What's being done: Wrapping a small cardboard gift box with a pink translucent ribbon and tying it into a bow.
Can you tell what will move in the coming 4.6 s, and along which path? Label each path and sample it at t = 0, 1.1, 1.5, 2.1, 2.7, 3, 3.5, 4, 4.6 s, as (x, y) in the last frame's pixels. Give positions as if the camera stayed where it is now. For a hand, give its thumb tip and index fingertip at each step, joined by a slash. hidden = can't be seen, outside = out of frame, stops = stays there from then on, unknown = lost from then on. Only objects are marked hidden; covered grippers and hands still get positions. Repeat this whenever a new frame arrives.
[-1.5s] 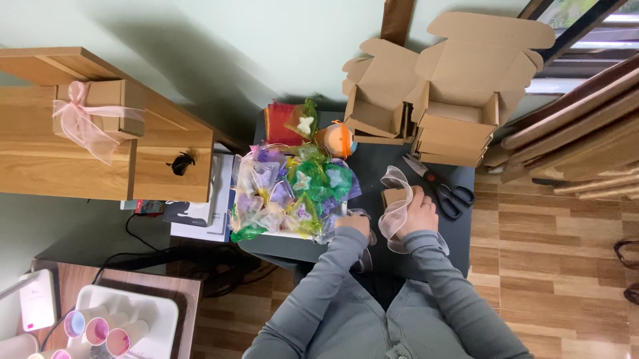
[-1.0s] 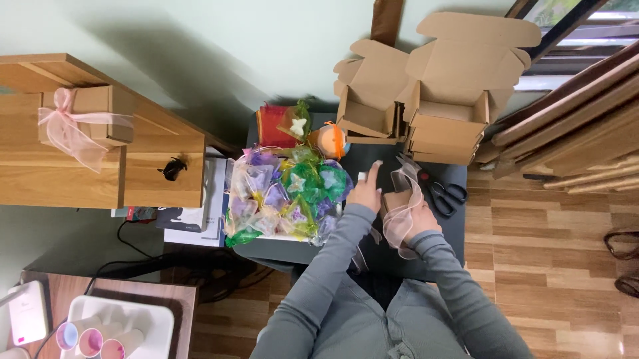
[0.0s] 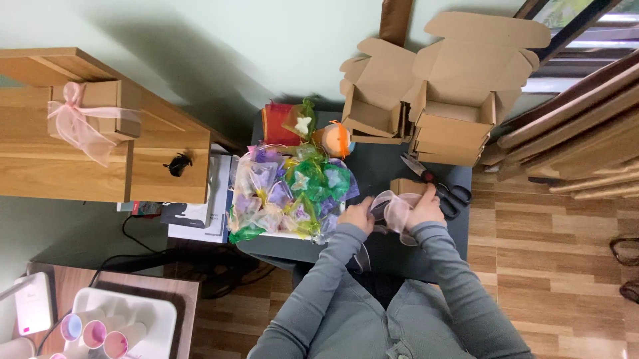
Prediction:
small closed cardboard gift box: (408, 197) (391, 225) stops
pink translucent ribbon: (395, 211) (402, 212) (396, 216) (402, 219) (412, 225) (436, 213) (423, 199) (423, 203) (426, 214)
left hand: (370, 215)/(372, 199) (357, 186)/(361, 183) (362, 179)/(374, 184) (384, 188)/(395, 198) (431, 199)/(429, 176) (434, 198)/(447, 163) (394, 214)/(386, 200) (395, 226)/(385, 197) (387, 221)/(393, 210)
right hand: (400, 204)/(435, 184) (471, 189)/(449, 194) (473, 191)/(457, 196) (440, 198)/(430, 194) (408, 201)/(408, 192) (398, 224)/(394, 204) (402, 201)/(392, 210) (396, 217)/(394, 215) (404, 220)/(400, 221)

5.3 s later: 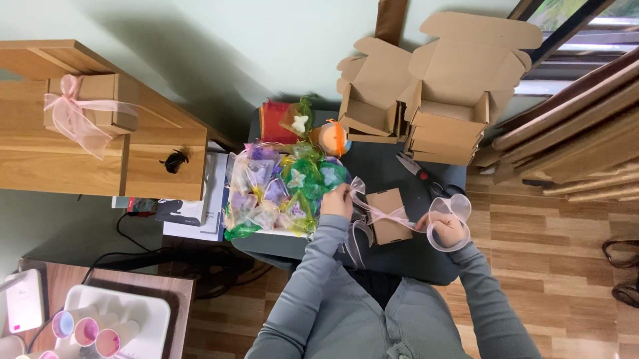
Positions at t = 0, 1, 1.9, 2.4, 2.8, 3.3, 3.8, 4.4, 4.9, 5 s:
small closed cardboard gift box: (388, 216) (390, 214) (396, 215) (398, 217) (397, 215) (394, 208) stops
left hand: (352, 191)/(350, 189) (336, 194)/(337, 189) (388, 176)/(382, 171) (383, 175)/(378, 171) (381, 177)/(376, 172) (367, 169)/(370, 166) (380, 187)/(382, 191) (382, 196)/(383, 195) (377, 193)/(377, 187) (376, 190)/(377, 183)
right hand: (430, 224)/(422, 230) (435, 209)/(429, 215) (407, 254)/(402, 255) (408, 252)/(406, 251) (409, 249)/(407, 249) (430, 220)/(418, 226) (437, 216)/(427, 211) (458, 190)/(443, 205) (418, 190)/(417, 189) (419, 186)/(419, 188)

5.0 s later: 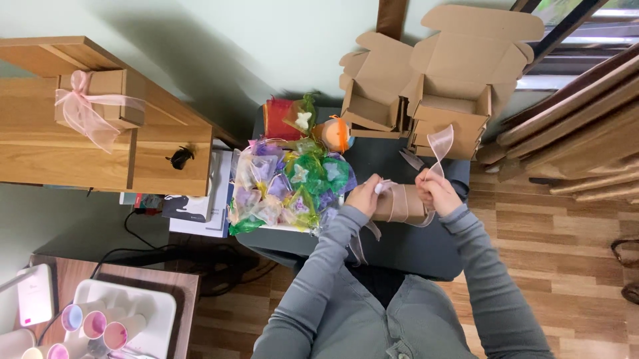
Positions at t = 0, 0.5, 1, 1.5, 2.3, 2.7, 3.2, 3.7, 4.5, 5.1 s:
pink translucent ribbon: (404, 203) (410, 193) (405, 199) (408, 198) (406, 186) (404, 190) (420, 196) (420, 191) (405, 220) (402, 216)
left hand: (378, 188)/(379, 182) (383, 191)/(381, 184) (383, 196)/(386, 185) (384, 194)/(385, 186) (405, 212)/(389, 188) (408, 209)/(399, 196) (402, 211)/(404, 200) (400, 202)/(400, 198) (398, 214)/(395, 206) (400, 207)/(404, 192)
right hand: (422, 184)/(421, 186) (441, 194)/(444, 204) (431, 194)/(427, 192) (436, 188)/(429, 195) (405, 183)/(398, 190) (407, 185)/(396, 178) (431, 171)/(416, 170) (418, 198)/(415, 183) (398, 194)/(394, 205) (416, 203)/(413, 196)

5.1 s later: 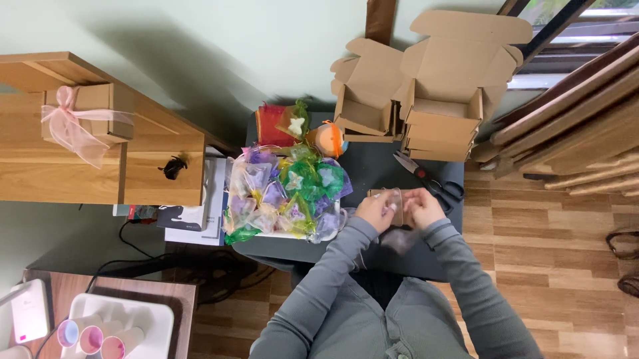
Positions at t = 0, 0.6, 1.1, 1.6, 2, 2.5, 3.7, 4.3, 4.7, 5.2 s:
small closed cardboard gift box: (393, 206) (393, 206) (393, 206) (393, 206) (391, 209) (390, 217) (389, 219) (386, 219) stops
pink translucent ribbon: (396, 216) (399, 215) (397, 209) (391, 205) (386, 205) (385, 207) (389, 207) (383, 205) stops
left hand: (394, 207)/(397, 193) (392, 206)/(397, 202) (398, 206)/(402, 200) (390, 208)/(389, 199) (380, 206)/(387, 202) (382, 201)/(385, 195) (388, 208)/(386, 205) (382, 199)/(385, 191) (379, 210)/(383, 200) (380, 209)/(378, 199)
right hand: (410, 204)/(406, 196) (399, 209)/(400, 197) (402, 213)/(402, 212) (405, 197)/(397, 194) (398, 202)/(393, 195) (394, 202)/(389, 195) (385, 218)/(380, 202) (385, 208)/(385, 213) stops

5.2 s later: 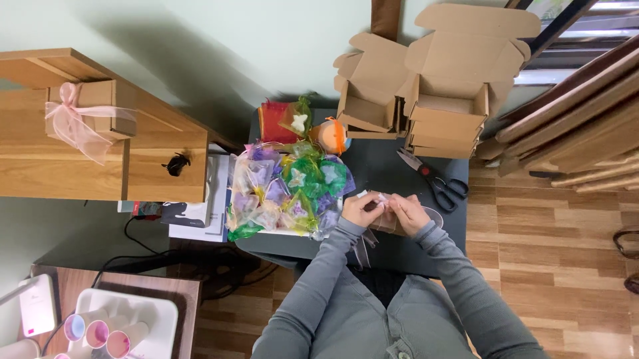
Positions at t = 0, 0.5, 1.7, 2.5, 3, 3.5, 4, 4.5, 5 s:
left hand: (383, 206)/(381, 196) (382, 208)/(382, 201) (383, 206)/(383, 199) (372, 199)/(363, 188) (368, 197)/(359, 189) (372, 196)/(365, 189) (379, 202)/(370, 187) (364, 192)/(361, 187) (355, 186)/(357, 189)
right hand: (391, 202)/(390, 210) (393, 200)/(394, 202) (392, 212)/(391, 207) (396, 218)/(400, 212) (399, 219)/(405, 215) (400, 216)/(405, 212) (424, 192)/(419, 184) (441, 190)/(447, 205) (416, 204)/(413, 200)

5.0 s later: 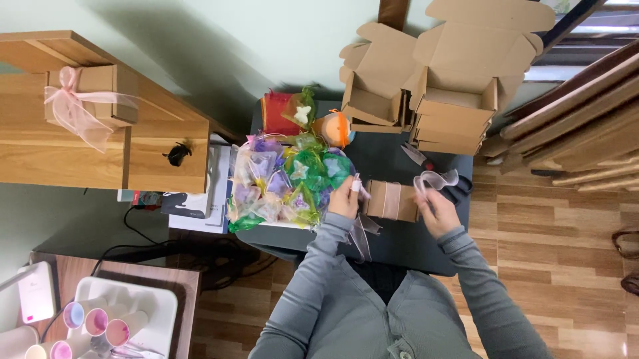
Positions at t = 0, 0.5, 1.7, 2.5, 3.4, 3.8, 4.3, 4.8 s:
pink translucent ribbon: (397, 197) (392, 191) (394, 192) (396, 192) (381, 210) (382, 205) (387, 203) (385, 198)
left hand: (358, 183)/(360, 186) (362, 180)/(363, 178) (387, 196)/(392, 190) (390, 197)/(393, 190) (384, 211)/(383, 188) (376, 198)/(374, 196) (383, 201)/(379, 195) (373, 184)/(369, 183)
right hand: (419, 202)/(416, 199) (382, 222)/(395, 190) (391, 207)/(394, 196) (397, 202)/(393, 187) (387, 197)/(378, 196) (385, 206)/(378, 197) (392, 203)/(387, 192) (402, 204)/(396, 195)

